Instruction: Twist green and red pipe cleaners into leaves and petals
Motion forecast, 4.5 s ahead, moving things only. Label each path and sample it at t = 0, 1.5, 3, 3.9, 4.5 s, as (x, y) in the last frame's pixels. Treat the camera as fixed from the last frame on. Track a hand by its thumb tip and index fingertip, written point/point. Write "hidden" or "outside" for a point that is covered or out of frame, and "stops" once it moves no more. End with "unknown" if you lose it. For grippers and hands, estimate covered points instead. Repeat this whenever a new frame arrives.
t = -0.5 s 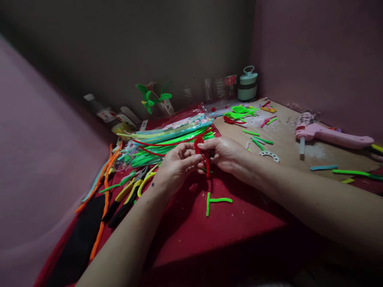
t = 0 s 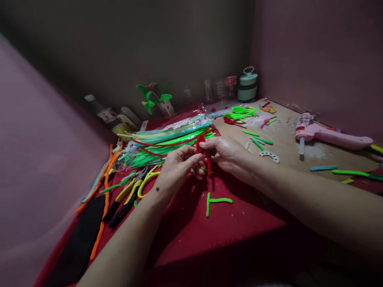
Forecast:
red pipe cleaner petal: (202, 147) (195, 143) (187, 141) (199, 146) (199, 148)
left hand: (205, 156)/(203, 156) (193, 148)/(191, 150) (194, 150)/(192, 146) (199, 156)/(201, 155) (202, 156)/(199, 159)
right hand: (200, 147)/(203, 146) (194, 159)/(196, 157) (192, 145)/(195, 149) (199, 137)/(202, 143) (196, 140)/(201, 146)

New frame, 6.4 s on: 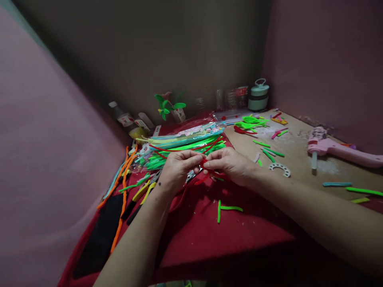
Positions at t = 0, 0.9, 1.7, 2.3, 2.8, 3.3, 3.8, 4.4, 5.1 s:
red pipe cleaner petal: (203, 162) (205, 165) (204, 165) (204, 162) (204, 162) (204, 159) (206, 163) (209, 153) (219, 140)
left hand: (205, 158)/(205, 159) (207, 159)/(205, 162) (206, 159)/(201, 163) (204, 156)/(199, 161) (206, 158)/(201, 162) (207, 159)/(205, 161) (207, 161)/(204, 165) (210, 160)/(208, 165) (219, 157)/(216, 156)
right hand: (203, 167)/(206, 171) (203, 169)/(207, 175) (205, 170)/(207, 176) (206, 167)/(207, 172) (205, 164)/(206, 166) (206, 162)/(209, 164) (209, 166)/(209, 167) (207, 158)/(213, 162) (214, 143)/(221, 146)

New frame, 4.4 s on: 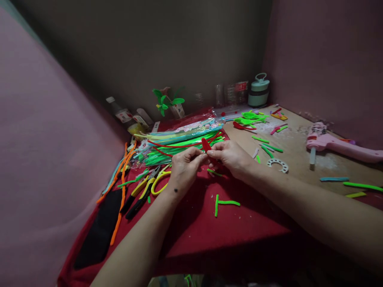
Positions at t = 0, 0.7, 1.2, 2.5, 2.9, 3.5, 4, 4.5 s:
red pipe cleaner petal: (206, 148) (216, 136) (210, 145) (204, 158) (205, 158) (208, 150) (209, 149) (219, 136)
left hand: (207, 155)/(206, 160) (216, 153)/(213, 152) (218, 159)/(213, 166) (206, 155)/(204, 156) (204, 152)/(203, 157) (203, 146)/(202, 156) (209, 158)/(210, 160) (203, 151)/(202, 157)
right hand: (205, 153)/(210, 157) (212, 139)/(219, 142) (208, 148)/(214, 151) (206, 162)/(209, 166) (205, 164)/(210, 166) (208, 154)/(215, 159) (208, 153)/(216, 155) (216, 140)/(222, 142)

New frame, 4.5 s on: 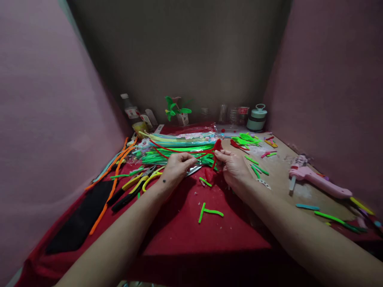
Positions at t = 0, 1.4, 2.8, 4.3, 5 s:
red pipe cleaner petal: (217, 149) (216, 153) (218, 148) (204, 159) (206, 162)
orange-handled scissors: (183, 175) (183, 175) (172, 184) (181, 181) hidden
left hand: (200, 159)/(198, 165) (216, 170)/(216, 175) (157, 198)/(163, 189) (206, 160)/(206, 160) (206, 161)/(203, 164)
right hand: (214, 152)/(219, 155) (211, 155)/(214, 158) (214, 153)/(218, 155) (205, 168)/(211, 172) (204, 170)/(210, 176)

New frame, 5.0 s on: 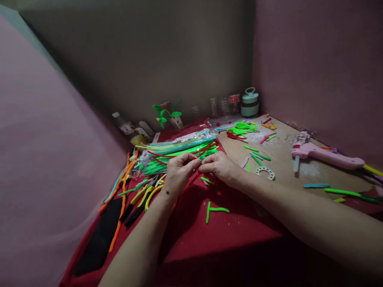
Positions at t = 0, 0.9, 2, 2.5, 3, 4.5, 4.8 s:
red pipe cleaner petal: (200, 162) (199, 166) (200, 160) (203, 155) (211, 146) stops
orange-handled scissors: hidden hidden hidden hidden hidden (169, 198) (168, 189)
left hand: (201, 161)/(199, 164) (199, 161)/(199, 167) (203, 170)/(201, 163) (201, 165)/(199, 168) (199, 161)/(198, 162) (161, 206)/(166, 193) (169, 198)/(171, 188)
right hand: (201, 170)/(208, 175) (199, 172)/(207, 177) (201, 169)/(204, 168) (203, 162)/(208, 165) (207, 152)/(211, 152) (210, 150)/(212, 149) (210, 150)/(214, 149)

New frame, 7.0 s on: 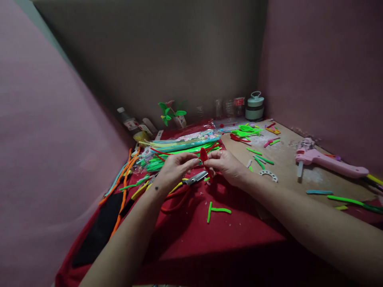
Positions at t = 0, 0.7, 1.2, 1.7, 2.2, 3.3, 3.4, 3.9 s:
red pipe cleaner petal: (203, 157) (200, 167) (201, 170) (204, 166) (201, 165) (194, 159) (195, 159) (206, 140)
left hand: (199, 160)/(199, 161) (202, 161)/(200, 163) (203, 160)/(200, 165) (205, 162)/(203, 165) (203, 160)/(200, 162) (187, 151)/(189, 160) (190, 153)/(191, 160) (194, 155)/(192, 158)
right hand: (205, 165)/(209, 167) (200, 173)/(207, 178) (202, 173)/(203, 174) (203, 173)/(207, 175) (202, 170)/(206, 174) (205, 168)/(207, 169) (204, 168)/(207, 169) (213, 153)/(214, 154)

